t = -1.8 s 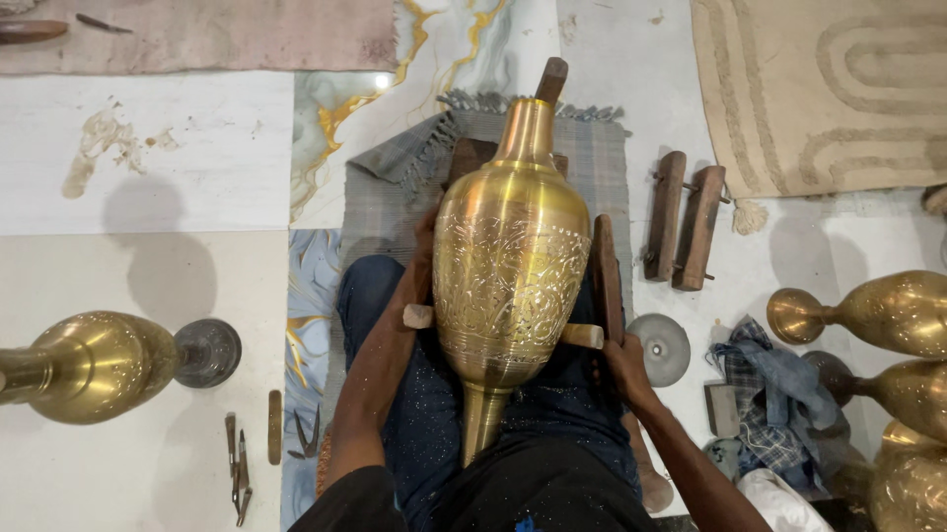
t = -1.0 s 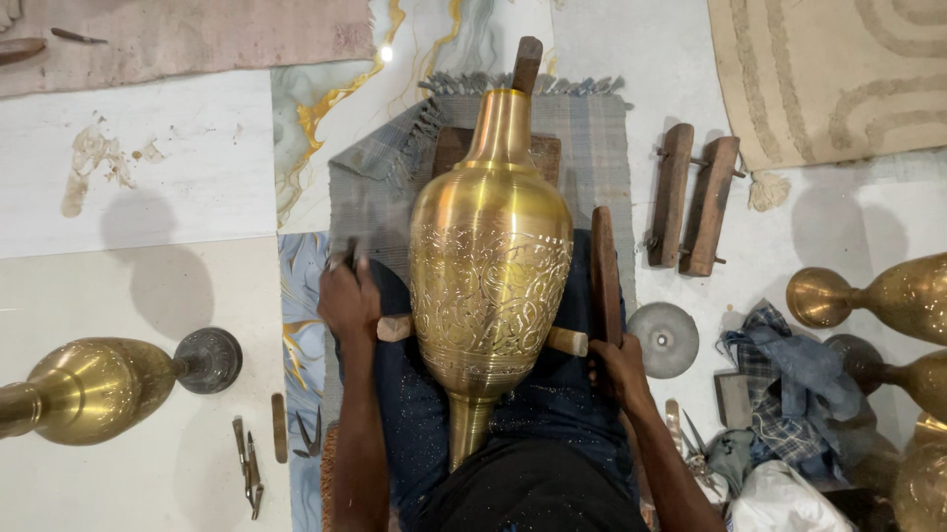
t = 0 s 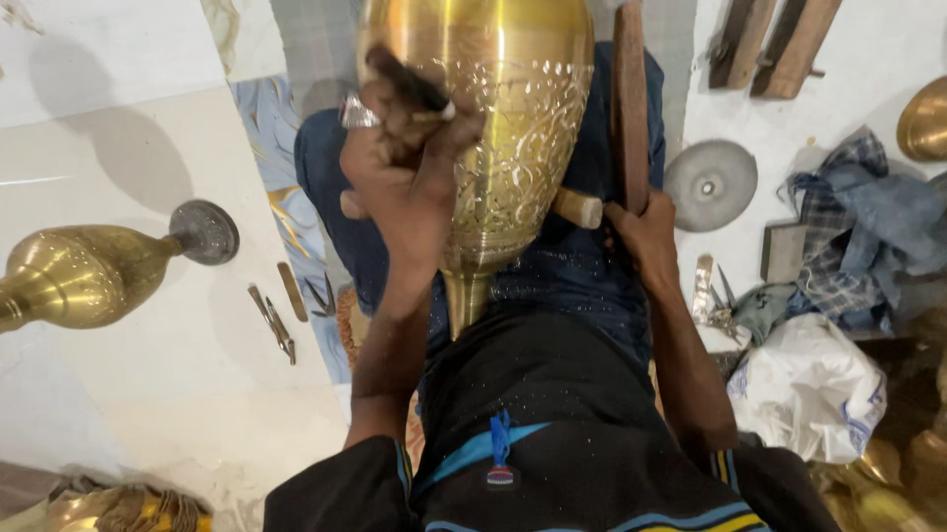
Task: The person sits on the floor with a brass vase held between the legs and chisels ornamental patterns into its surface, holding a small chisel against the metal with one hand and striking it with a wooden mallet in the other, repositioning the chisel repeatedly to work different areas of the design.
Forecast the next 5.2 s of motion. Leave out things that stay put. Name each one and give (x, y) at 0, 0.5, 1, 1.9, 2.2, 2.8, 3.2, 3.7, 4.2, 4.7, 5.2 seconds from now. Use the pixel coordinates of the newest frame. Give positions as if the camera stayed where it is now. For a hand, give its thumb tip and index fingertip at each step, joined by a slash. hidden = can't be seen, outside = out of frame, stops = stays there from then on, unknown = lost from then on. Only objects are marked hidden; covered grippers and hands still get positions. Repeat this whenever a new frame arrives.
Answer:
small dark chisel: (411, 86) (389, 88) (402, 78) (309, 104) (327, 104) (417, 93) (431, 92) (432, 99) (433, 101) (470, 93) (509, 85)
wooden stick mallet: (630, 115) (626, 121) (624, 129) (683, 102) (676, 103) (630, 74) (510, 0) (405, 25) (410, 19) (314, 7) (436, 60)
left hand: (462, 110)/(449, 109) (435, 100)/(390, 54) (452, 93)/(407, 53) (361, 107)/(301, 75) (379, 103)/(318, 68) (463, 110)/(460, 100) (461, 101)/(476, 97) (455, 118)/(445, 85) (455, 106)/(452, 83) (462, 127)/(458, 96) (458, 116)/(470, 106)
right hand: (608, 205)/(610, 212) (605, 208)/(609, 216) (601, 222)/(607, 211) (617, 223)/(637, 212) (620, 224)/(641, 211) (619, 197)/(650, 181) (645, 127)/(661, 52) (652, 96)/(627, 6) (653, 81)/outside (637, 64)/(632, 13) (634, 74)/(634, 25)

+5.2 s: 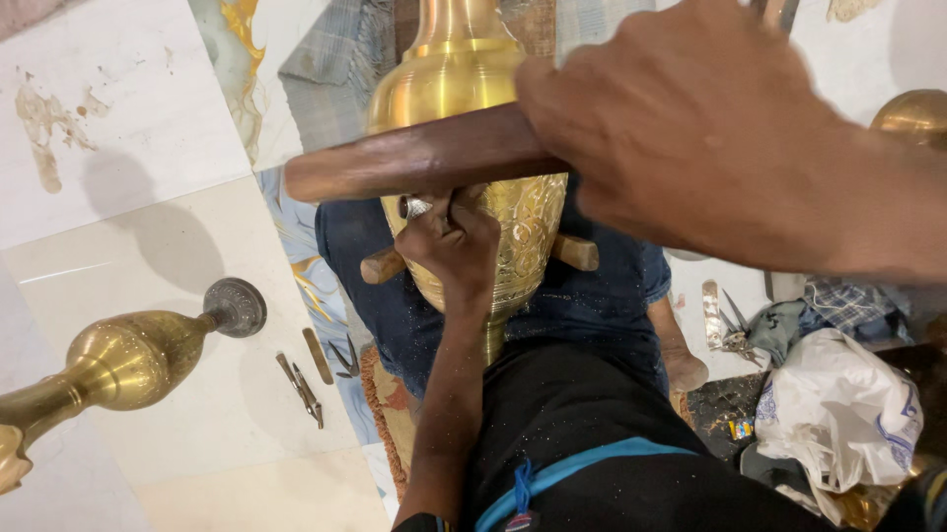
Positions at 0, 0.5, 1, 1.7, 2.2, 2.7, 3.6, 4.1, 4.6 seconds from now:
small dark chisel: (500, 157) (533, 146) (487, 147) (462, 169) (482, 157) (545, 151) (557, 176) (517, 143) (478, 164)
wooden stick mallet: (436, 152) (715, 104) (536, 106) (392, 108) (501, 109) (658, 114) (631, 237) (660, 117) (492, 114)
left hand: (459, 186)/(468, 177) (486, 167)/(527, 134) (469, 176)/(481, 149) (465, 177)/(472, 168) (478, 177)/(494, 158) (493, 180)/(522, 144) (498, 172)/(566, 166) (474, 169)/(509, 131) (471, 185)/(490, 165)
right hand: (602, 146)/(596, 109) (669, 214)/(684, 188) (688, 171)/(702, 134) (629, 155)/(604, 93) (664, 145)/(669, 103) (657, 236)/(679, 214) (608, 312)/(626, 301) (681, 251)/(701, 224) (671, 159)/(666, 109)

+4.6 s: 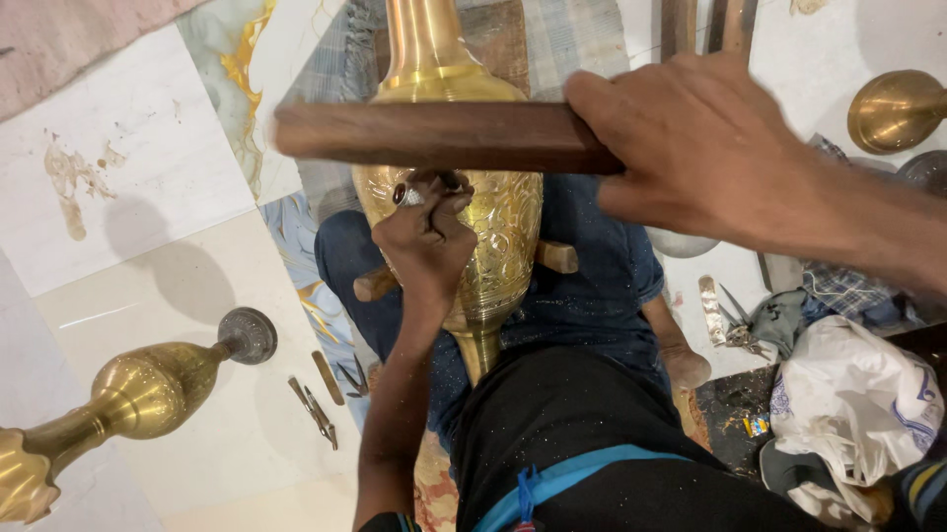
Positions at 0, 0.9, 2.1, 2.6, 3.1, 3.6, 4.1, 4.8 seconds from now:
small dark chisel: (450, 182) (445, 179) (399, 159) (497, 172) (526, 187) (531, 208) (346, 242) (308, 308)
wooden stick mallet: (451, 136) (412, 129) (513, 116) (598, 144) (599, 161) (593, 229) (605, 233) (568, 138)
left hand: (446, 202)/(461, 182) (447, 211)/(460, 185) (440, 188)/(416, 159) (457, 206)/(480, 171) (474, 212)/(506, 183) (486, 218)/(505, 196) (377, 242)/(346, 220) (326, 299)/(297, 296)
right hand: (620, 162)/(609, 117) (588, 170)/(572, 121) (591, 224)/(595, 198) (606, 257)/(630, 249) (616, 262)/(634, 240) (597, 312)/(618, 296) (576, 301)/(584, 290) (556, 203)/(536, 185)

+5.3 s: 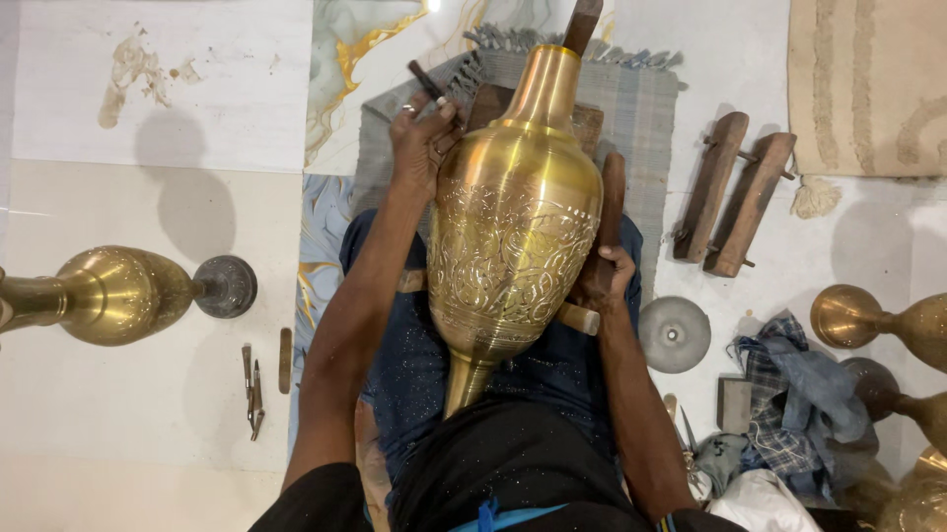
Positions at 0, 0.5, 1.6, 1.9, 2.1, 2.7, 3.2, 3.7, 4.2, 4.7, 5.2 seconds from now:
small dark chisel: (429, 86) (429, 103) (517, 206) (529, 210) (528, 210) hidden hidden (523, 215) (520, 212) stops
wooden stick mallet: (607, 233) (628, 228) (648, 249) (593, 188) (558, 158) (537, 187) (528, 174) (513, 159) (511, 120) (503, 127) (502, 97)
left hand: (460, 78)/(450, 52) (458, 78)/(456, 54) (512, 231)/(523, 196) (511, 232)/(526, 198) (511, 227)/(526, 198) (511, 228)/(528, 210) (511, 227)/(525, 219) (512, 229)/(525, 213) (512, 231)/(525, 216) (518, 229)/(528, 222) (519, 223)/(529, 217)
right hand: (599, 224)/(559, 196) (615, 253)/(584, 266) (615, 331)/(630, 317) (641, 294)/(651, 257) (645, 248)/(652, 217) (665, 242)/(667, 216) (657, 236)/(655, 210) (651, 234)/(652, 206) (652, 224)/(657, 193) (646, 230)/(652, 202) (640, 225)/(651, 197)

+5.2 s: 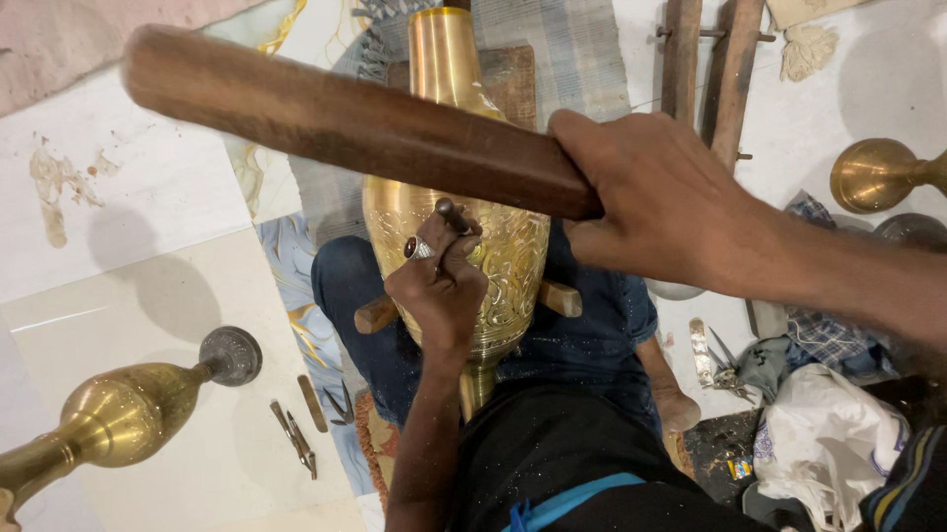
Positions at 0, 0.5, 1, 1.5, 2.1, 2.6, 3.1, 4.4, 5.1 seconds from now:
small dark chisel: (453, 216) (459, 219) (458, 220) (463, 227) (465, 222) (465, 216) (471, 214) (478, 224) (481, 225)
wooden stick mallet: (367, 126) (396, 147) (413, 168) (425, 183) (415, 165) (408, 133) (430, 98) (465, 177) (470, 174)
left hand: (456, 235)/(466, 225) (460, 243)/(467, 230) (458, 240)/(464, 243) (453, 240)/(460, 215) (452, 243)/(460, 219) (450, 250)/(455, 234) (458, 252)/(465, 244) (456, 250)/(467, 223) (457, 254)/(452, 255)
right hand: (575, 210)/(578, 175) (587, 210)/(582, 173) (600, 204)/(591, 172) (605, 215)/(582, 174) (596, 213)/(593, 185) (583, 224)/(583, 183) (584, 220)/(584, 186) (613, 235)/(606, 203) (611, 249)/(610, 217)

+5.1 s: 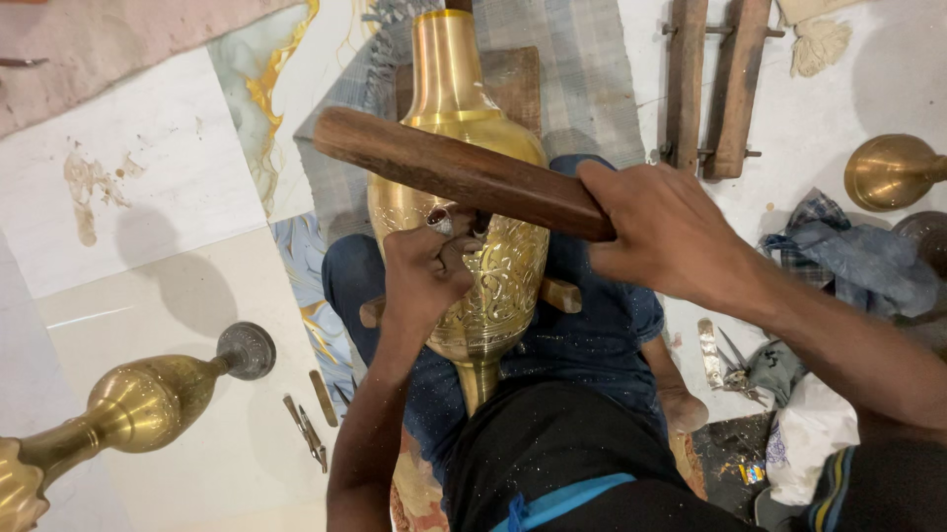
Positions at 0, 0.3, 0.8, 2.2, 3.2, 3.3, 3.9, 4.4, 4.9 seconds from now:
small dark chisel: (481, 223) (481, 225) (463, 212) (490, 230) (511, 227) stops
wooden stick mallet: (468, 173) (471, 178) (498, 179) (522, 194) (605, 220) (578, 203) (576, 202) (636, 185) (595, 219)
left hand: (458, 251)/(452, 252) (460, 259)/(470, 222) (450, 242)/(469, 210) (457, 256)/(480, 221) (473, 256)/(490, 227) (473, 252)/(504, 218) (474, 251)/(504, 223) (472, 245)/(513, 217) (478, 240)/(512, 217)
right hand: (607, 245)/(605, 214) (612, 244)/(604, 208) (617, 267)/(615, 236) (613, 285)/(615, 246) (614, 296)/(618, 276) (622, 298)/(635, 280) (619, 294)/(634, 274) (606, 288)/(627, 275) (616, 308)/(626, 285)

